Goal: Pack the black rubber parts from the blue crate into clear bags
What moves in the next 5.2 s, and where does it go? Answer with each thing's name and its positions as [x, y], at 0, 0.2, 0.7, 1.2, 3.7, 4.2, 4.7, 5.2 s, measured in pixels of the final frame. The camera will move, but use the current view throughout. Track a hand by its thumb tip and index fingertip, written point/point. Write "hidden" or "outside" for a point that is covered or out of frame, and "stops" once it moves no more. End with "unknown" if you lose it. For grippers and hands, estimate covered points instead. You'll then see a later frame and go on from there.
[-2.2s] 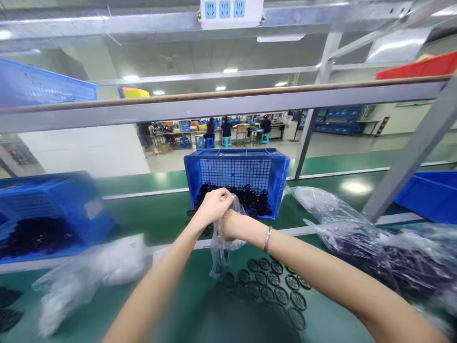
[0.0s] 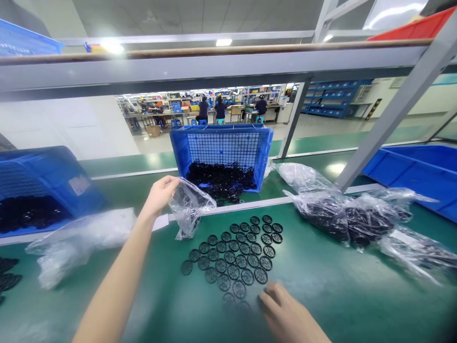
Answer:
clear plastic bag: [190, 207] [191, 206] [193, 207] [184, 216] [186, 209] [186, 208] [187, 210] [178, 213]
bunch of black rubber wheels: [267, 301] [269, 293] [266, 282] hidden hidden hidden hidden hidden
bunch of black rubber wheels: hidden hidden hidden hidden hidden hidden [223, 277] [178, 208]
left hand: [181, 179]/[182, 183] [182, 180]/[183, 183] [187, 180]/[188, 185] [190, 181]/[190, 186] [174, 186]/[177, 190] stops
right hand: [273, 310]/[260, 298] [272, 297]/[262, 284] [267, 285]/[262, 280] [185, 206]/[179, 195] unknown

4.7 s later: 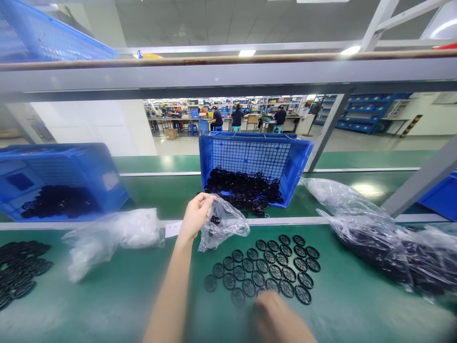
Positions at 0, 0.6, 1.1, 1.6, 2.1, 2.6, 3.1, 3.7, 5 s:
bunch of black rubber wheels: [258, 307] [213, 219] hidden hidden hidden hidden hidden hidden hidden
bunch of black rubber wheels: hidden [265, 298] [265, 298] [268, 308] [255, 298] [241, 279] [240, 284] [240, 252] hidden
left hand: [214, 196]/[215, 202] [211, 196]/[212, 201] [212, 196]/[214, 201] [212, 195]/[214, 201] [212, 195]/[213, 200] [211, 195]/[212, 200] [211, 195]/[212, 199] [211, 196]/[212, 202] [205, 194]/[207, 200]
right hand: [265, 314]/[255, 304] [223, 231]/[215, 218] [277, 321]/[269, 296] [265, 311]/[259, 297] [259, 309]/[252, 299] [244, 288]/[236, 271] [246, 294]/[237, 282] [236, 255]/[233, 250] [217, 291]/[208, 271]

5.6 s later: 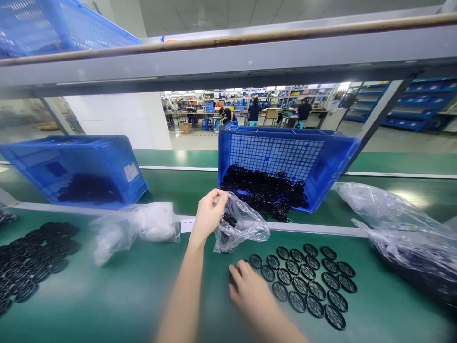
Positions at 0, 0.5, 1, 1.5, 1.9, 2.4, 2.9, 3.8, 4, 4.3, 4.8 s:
clear plastic bag: [239, 223] [239, 224] [240, 223] [234, 232] [247, 228] stops
bunch of black rubber wheels: [234, 276] [244, 276] [249, 285] [236, 221] hidden hidden hidden hidden hidden hidden hidden
bunch of black rubber wheels: [334, 316] [334, 316] [334, 316] [338, 318] [342, 319] [346, 304] [339, 318] [324, 307] [303, 306] [313, 299] [315, 274]
left hand: [227, 194]/[228, 201] [228, 194]/[228, 201] [230, 195]/[231, 201] [235, 197]/[234, 201] [239, 199]/[237, 204] [240, 200]/[237, 204] [239, 200]/[236, 204] [238, 199]/[235, 202] [236, 198]/[233, 202] [236, 198]/[234, 203] [240, 200]/[238, 205]
right hand: [238, 284]/[231, 270] [247, 283]/[239, 269] [255, 296]/[245, 282] [238, 221]/[235, 208] [353, 324]/[337, 304] [353, 314]/[342, 297] [340, 321]/[326, 302] [321, 309]/[314, 298] [310, 322]/[296, 299] [313, 303]/[303, 288] [305, 273]/[300, 264]

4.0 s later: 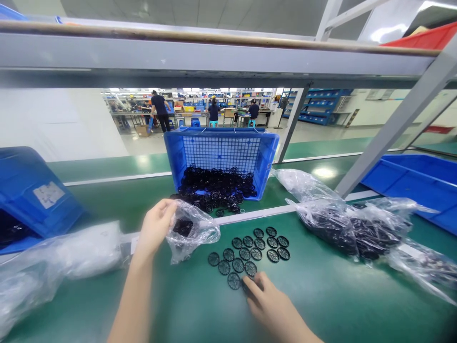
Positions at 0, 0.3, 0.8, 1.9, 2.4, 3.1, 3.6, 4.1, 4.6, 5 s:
clear plastic bag: [191, 230] [191, 229] [191, 232] [195, 233] [197, 232] [197, 231] [196, 231] [196, 233] [184, 238] [194, 234]
bunch of black rubber wheels: [252, 286] [257, 277] [252, 257] hidden hidden hidden hidden hidden hidden hidden
bunch of black rubber wheels: hidden hidden hidden [295, 267] [287, 247] [280, 249] [263, 233] [265, 229] [183, 229] hidden
left hand: [178, 204]/[179, 207] [178, 204]/[179, 208] [180, 205]/[182, 210] [185, 206]/[183, 208] [187, 207]/[185, 207] [187, 206]/[184, 208] [184, 205]/[183, 207] stops
right hand: [257, 298]/[246, 283] [258, 281]/[250, 271] [244, 259]/[241, 251] [290, 266]/[291, 263] [285, 250]/[280, 241] [278, 248]/[273, 242] [269, 233]/[260, 227] [263, 232]/[256, 224] [186, 235]/[180, 223] [267, 240]/[254, 237]

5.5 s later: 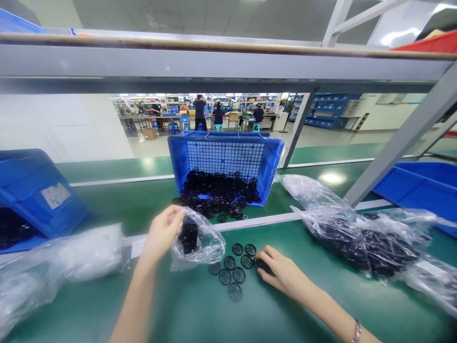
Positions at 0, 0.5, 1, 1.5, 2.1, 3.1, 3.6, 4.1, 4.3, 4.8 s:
bunch of black rubber wheels: [264, 265] [255, 251] [256, 265] [246, 256] [248, 263] hidden hidden hidden hidden hidden
bunch of black rubber wheels: [235, 292] [235, 292] [235, 292] [235, 292] [235, 292] [244, 296] [237, 264] [230, 279] [231, 275] hidden
right hand: [263, 269]/[259, 263] [258, 255]/[249, 248] [255, 268]/[249, 262] [246, 260]/[237, 254] [244, 266]/[238, 261] [243, 298]/[242, 295] [237, 268]/[231, 263] [232, 281]/[228, 278] [235, 276]/[230, 272] [209, 272]/[202, 257]

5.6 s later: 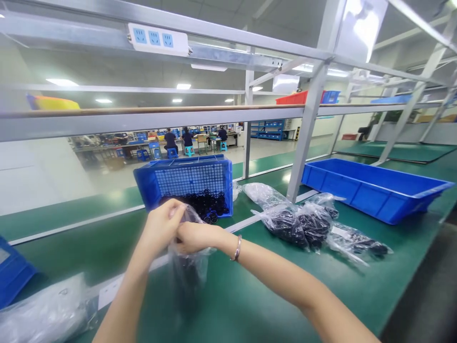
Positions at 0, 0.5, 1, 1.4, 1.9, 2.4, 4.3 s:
clear plastic bag: [189, 262] [229, 250] [258, 238] [258, 247] [255, 263] [250, 259] [249, 264]
left hand: [187, 208]/[189, 212] [207, 206]/[210, 209] [218, 219]/[220, 221] [220, 218]/[222, 219] [219, 223]/[219, 224] [216, 220]/[216, 221] [258, 261]/[255, 260]
right hand: [174, 249]/[179, 246] [234, 226]/[234, 244] [268, 206]/[271, 211] [273, 192]/[279, 205] [304, 201]/[280, 212] [289, 243]/[279, 220] [246, 238]/[230, 229]

